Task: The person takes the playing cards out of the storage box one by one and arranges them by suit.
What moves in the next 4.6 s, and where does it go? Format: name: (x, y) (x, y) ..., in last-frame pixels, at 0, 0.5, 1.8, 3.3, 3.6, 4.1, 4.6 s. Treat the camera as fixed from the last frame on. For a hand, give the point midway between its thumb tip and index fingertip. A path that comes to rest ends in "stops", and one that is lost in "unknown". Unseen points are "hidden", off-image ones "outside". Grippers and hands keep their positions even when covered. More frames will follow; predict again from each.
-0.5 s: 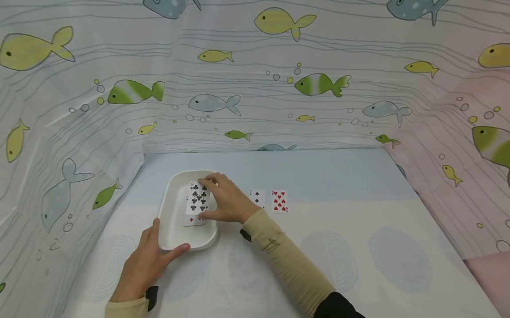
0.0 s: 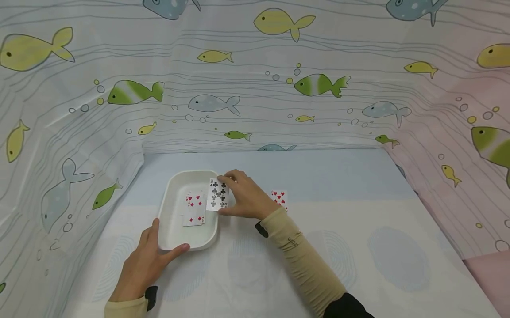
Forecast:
black clubs playing card: (218, 194) (244, 192) (295, 193) (303, 201) stops
right hand: (213, 195) (238, 194) (289, 194) (296, 202) (296, 202) (290, 193) (270, 187)

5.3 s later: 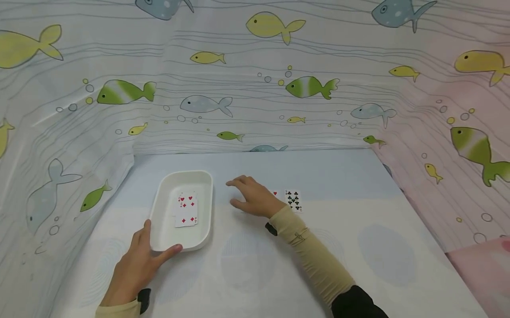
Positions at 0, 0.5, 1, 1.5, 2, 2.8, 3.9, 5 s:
right hand: (223, 193) (205, 190) (187, 185) (169, 202) (166, 214) (173, 214) (174, 209) (171, 209)

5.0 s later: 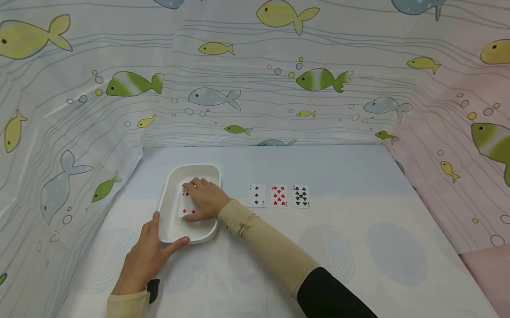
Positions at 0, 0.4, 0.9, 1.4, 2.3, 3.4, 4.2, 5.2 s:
four of diamonds card: (190, 202) (190, 202) (192, 201) (194, 198) (231, 187) (274, 186) (304, 185) (326, 196)
right hand: (178, 202) (177, 202) (180, 202) (181, 198) (218, 186) (263, 186) (294, 186) (315, 197)

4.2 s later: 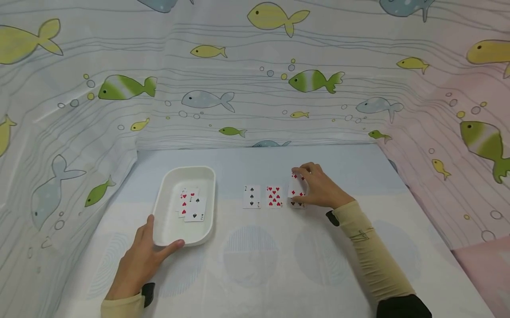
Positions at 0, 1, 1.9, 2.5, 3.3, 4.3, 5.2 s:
four of diamonds card: (298, 185) (320, 196) stops
right hand: (289, 186) (309, 197) (308, 198) (304, 189) (289, 180) (240, 178) (198, 174)

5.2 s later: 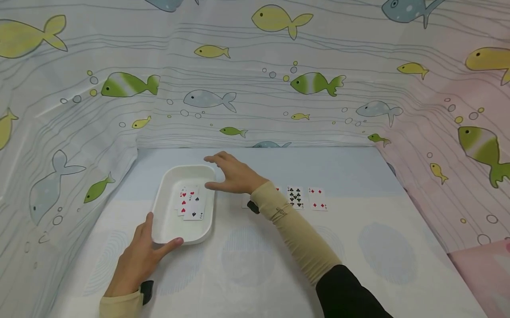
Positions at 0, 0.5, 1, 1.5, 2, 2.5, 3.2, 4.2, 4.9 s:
right hand: (199, 173) (183, 178) (177, 184) (179, 198) (183, 205) (185, 206) (185, 206) (182, 201) (182, 197)

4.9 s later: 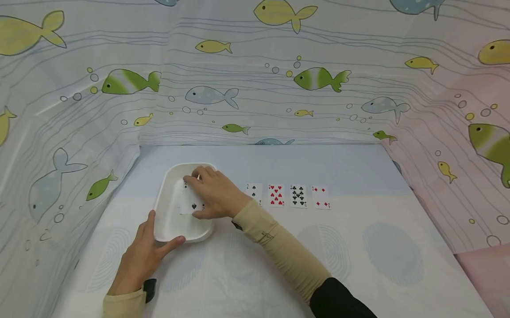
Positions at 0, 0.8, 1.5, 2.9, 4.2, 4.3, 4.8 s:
two of spades card: (194, 197) (226, 205) (249, 220) (253, 229) stops
right hand: (183, 196) (216, 205) (238, 222) (243, 229) (217, 196) (215, 194) (195, 182)

